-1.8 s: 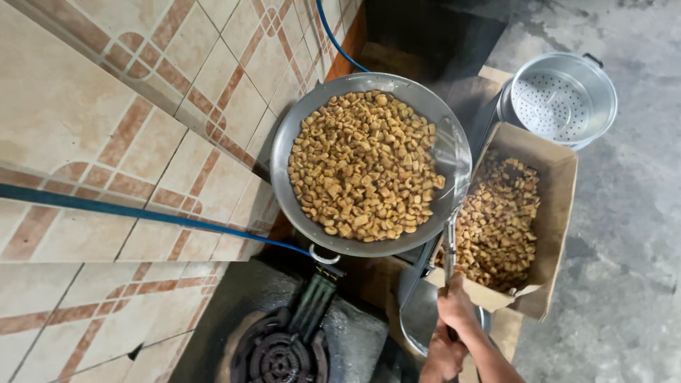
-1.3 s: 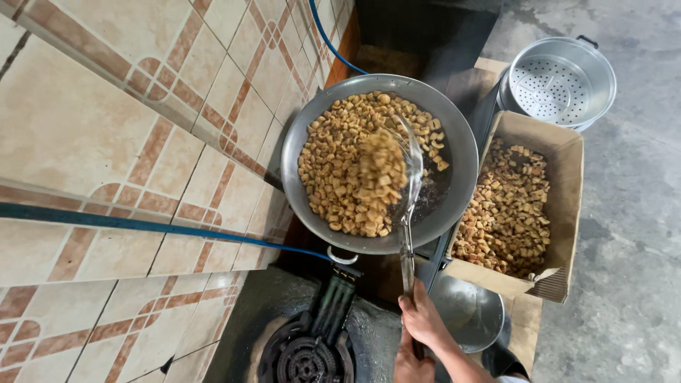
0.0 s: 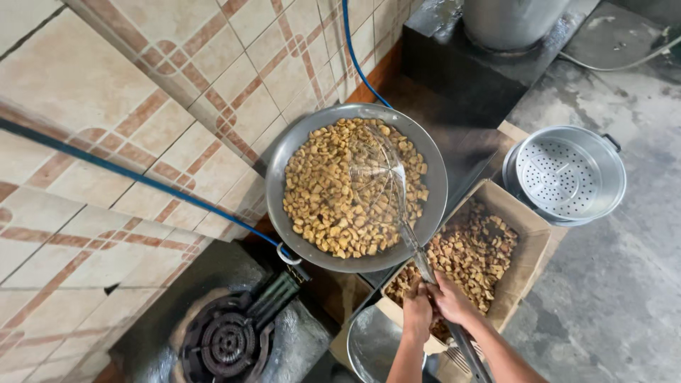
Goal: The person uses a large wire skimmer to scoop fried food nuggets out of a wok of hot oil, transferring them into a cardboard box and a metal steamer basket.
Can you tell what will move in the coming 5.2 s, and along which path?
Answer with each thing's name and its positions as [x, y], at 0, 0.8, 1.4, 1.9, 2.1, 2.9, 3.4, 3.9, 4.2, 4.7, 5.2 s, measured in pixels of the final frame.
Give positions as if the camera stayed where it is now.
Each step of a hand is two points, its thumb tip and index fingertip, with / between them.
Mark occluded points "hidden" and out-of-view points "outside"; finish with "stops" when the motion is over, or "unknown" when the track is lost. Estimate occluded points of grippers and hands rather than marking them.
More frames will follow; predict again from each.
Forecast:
long-handled wire skimmer: [392, 197] [413, 207] [423, 194] [408, 165] [405, 163] [358, 130] [329, 147] [324, 160] [328, 176] [343, 179] [364, 178]
left hand: [422, 285]/[429, 279] [471, 278]/[472, 271] [480, 251]/[480, 253] [471, 236]/[468, 236] [471, 230]/[469, 232] [424, 196]/[422, 199] [408, 207]/[395, 204] [396, 216]/[387, 214] [401, 228]/[393, 226] [413, 225]/[404, 221] [434, 220]/[424, 219]
right hand: [431, 283]/[430, 279] [481, 290]/[475, 267] [496, 257]/[490, 232] [475, 213]/[469, 202] [476, 200]/[468, 192] [421, 159]/[416, 151] [392, 165]/[386, 160] [397, 165]/[386, 159] [409, 177]/[397, 172] [422, 181]/[406, 171] [445, 175]/[432, 165]

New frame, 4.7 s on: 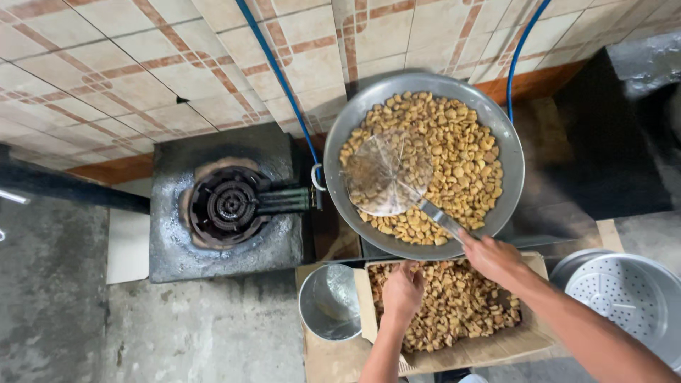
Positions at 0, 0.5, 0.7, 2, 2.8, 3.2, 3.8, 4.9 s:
long-handled wire skimmer: [400, 184] [418, 198] [444, 218] [481, 202] [450, 167] [416, 169] [418, 212] [453, 217]
left hand: [419, 276]/[415, 265] [440, 288]/[435, 279] [446, 291]/[439, 283] [472, 268]/[465, 259] [432, 275]/[430, 266] [417, 275]/[414, 267] [426, 279]/[423, 268] [473, 294]/[466, 286]
right hand: [465, 246]/[459, 225] [490, 260]/[488, 240] [539, 281]/[531, 255] [545, 284]/[546, 266] [484, 237]/[488, 225] [457, 238]/[459, 227] [482, 293]/[482, 273] [503, 306]/[500, 298]

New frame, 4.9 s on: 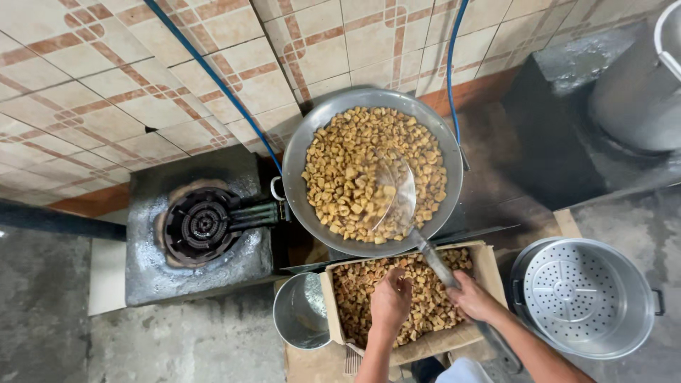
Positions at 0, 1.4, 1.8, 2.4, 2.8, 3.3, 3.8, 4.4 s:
long-handled wire skimmer: [400, 211] [388, 196] [398, 189] [431, 121] [395, 156] [397, 178] [400, 167] [410, 97]
left hand: [410, 277]/[405, 271] [369, 280]/[367, 274] [390, 284]/[386, 279] [407, 254]/[402, 247] [399, 264]/[398, 260] [386, 259]/[384, 254] [439, 268]/[433, 264] [444, 229]/[434, 226]
right hand: [450, 290]/[448, 284] [432, 283]/[436, 267] [443, 265]/[444, 261] [490, 182]/[491, 169] [452, 206]/[450, 195] [480, 255]/[475, 242] [475, 199]/[471, 186] [468, 129]/[462, 119]

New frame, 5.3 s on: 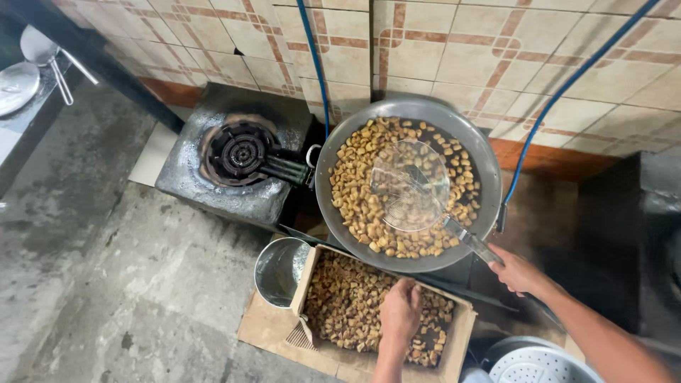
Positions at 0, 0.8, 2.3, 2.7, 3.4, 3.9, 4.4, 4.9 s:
long-handled wire skimmer: [421, 197] [429, 112] [405, 134] [391, 153] [438, 180] [437, 154] [485, 181] [428, 204]
left hand: [416, 287]/[413, 281] [450, 257]/[443, 254] [449, 262]/[441, 259] [451, 263]/[443, 259] [456, 265]/[449, 261] [475, 259]/[468, 256] [491, 280]/[486, 269] [466, 345]/[424, 306]
right hand: [493, 265]/[492, 246] [510, 131]/[494, 120] [500, 142]/[503, 136] [451, 148]/[439, 139] [554, 212]/[539, 195] [515, 212]/[511, 194] [495, 271]/[505, 248] [432, 287]/[441, 265]

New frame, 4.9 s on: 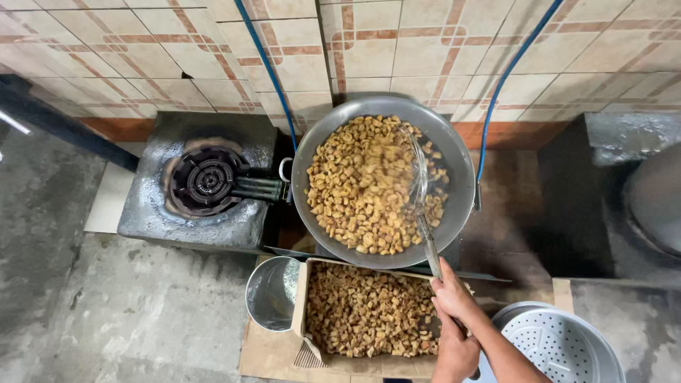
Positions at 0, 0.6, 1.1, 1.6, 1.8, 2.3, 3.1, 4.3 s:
long-handled wire skimmer: [417, 197] [401, 208] [458, 201] [418, 244] [392, 226] [371, 210] [426, 243] [355, 227]
left hand: [477, 330]/[430, 299] [453, 340]/[419, 311] [490, 362]/[470, 325] [369, 365]/[371, 328] [338, 361]/[342, 318] [328, 357]/[325, 311] [342, 382]/[351, 347] [242, 311]/[264, 278]
right hand: [434, 278]/[439, 254] [416, 291]/[417, 283] [456, 306]/[471, 281] [374, 318]/[390, 305] [349, 307]/[362, 294] [331, 300]/[341, 288] [350, 327]/[379, 316] [277, 274]/[282, 275]

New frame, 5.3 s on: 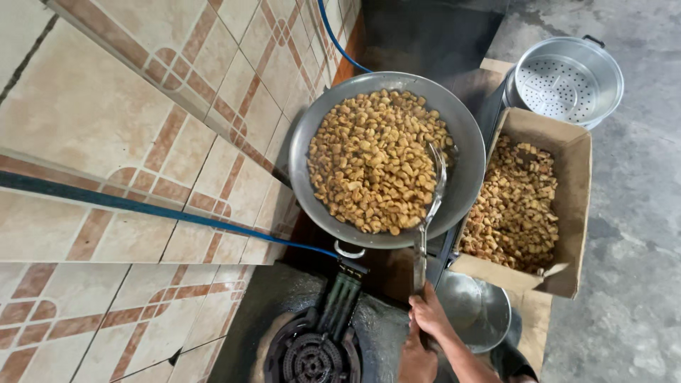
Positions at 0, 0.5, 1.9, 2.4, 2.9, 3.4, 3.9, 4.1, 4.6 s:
long-handled wire skimmer: [431, 202] [392, 181] [434, 125] [419, 141] [416, 135] [400, 59] [396, 109] [409, 107] [394, 138]
left hand: [429, 341]/[412, 311] [452, 342]/[421, 309] [522, 216]/[495, 201] [506, 226]/[467, 208] [500, 199]/[479, 198] [502, 167]/[466, 173] [509, 167]/[473, 175] [502, 166]/[468, 171] [511, 164]/[479, 172]
right hand: [412, 298]/[415, 282] [414, 293]/[414, 271] [497, 185]/[488, 172] [530, 192]/[522, 185] [504, 149]/[494, 140] [489, 55]/[474, 48] [474, 90]/[455, 87] [505, 81]/[484, 75] [473, 109]/[457, 103]

